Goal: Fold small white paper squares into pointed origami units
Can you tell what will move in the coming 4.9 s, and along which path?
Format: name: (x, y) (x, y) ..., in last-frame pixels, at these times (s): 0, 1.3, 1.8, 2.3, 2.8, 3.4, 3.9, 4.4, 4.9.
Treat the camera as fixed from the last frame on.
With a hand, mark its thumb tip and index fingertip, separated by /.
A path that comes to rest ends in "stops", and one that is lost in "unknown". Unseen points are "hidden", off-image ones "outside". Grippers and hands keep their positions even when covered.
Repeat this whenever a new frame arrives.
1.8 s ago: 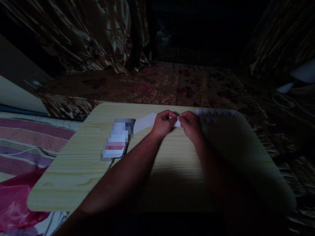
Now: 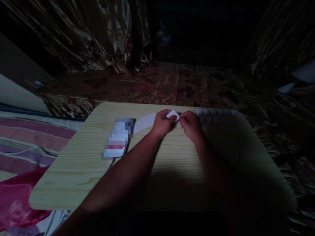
small white folded paper piece: (174, 115) (173, 115) (174, 112) (176, 112) (178, 111) (179, 112) stops

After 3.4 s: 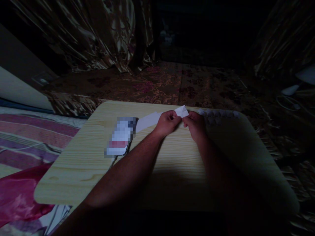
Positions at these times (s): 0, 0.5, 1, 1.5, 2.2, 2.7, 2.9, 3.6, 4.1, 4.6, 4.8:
small white folded paper piece: (182, 112) (183, 113) (183, 113) (183, 113) (181, 112) (181, 111) (181, 111) (178, 115) (177, 116) (177, 118) (177, 119)
left hand: (183, 118)/(177, 120) (183, 119)/(178, 122) (183, 120)/(178, 122) (184, 120)/(178, 123) (182, 118)/(176, 121) (182, 118)/(176, 120) (182, 118)/(176, 120) (181, 117)/(178, 119) (180, 117)/(177, 113) (178, 117)/(176, 113) (179, 116)/(175, 113)

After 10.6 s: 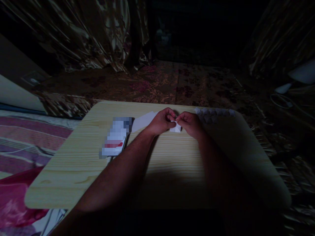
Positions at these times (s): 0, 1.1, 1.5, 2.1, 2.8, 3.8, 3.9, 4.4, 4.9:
small white folded paper piece: (176, 127) (176, 122) (174, 115) (175, 112) stops
left hand: (177, 126)/(174, 117) (180, 125)/(175, 115) (177, 120)/(172, 111) (180, 118)/(175, 118) stops
right hand: (176, 121)/(177, 121) (178, 118)/(180, 115) (178, 120)/(180, 114) (177, 118)/(182, 112) (177, 117)/(178, 118) stops

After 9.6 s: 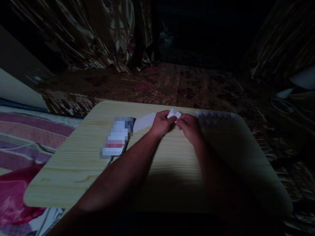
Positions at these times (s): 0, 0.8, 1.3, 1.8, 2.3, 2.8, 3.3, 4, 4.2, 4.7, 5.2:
right hand: (177, 120)/(178, 123) (179, 119)/(179, 122) (178, 120)/(178, 122) (178, 119)/(179, 122) (178, 119)/(178, 121) (177, 120)/(178, 120) (182, 115)/(183, 115) (180, 116)/(181, 117) (180, 116)/(180, 117) (179, 118)/(178, 118) (179, 118)/(178, 119)

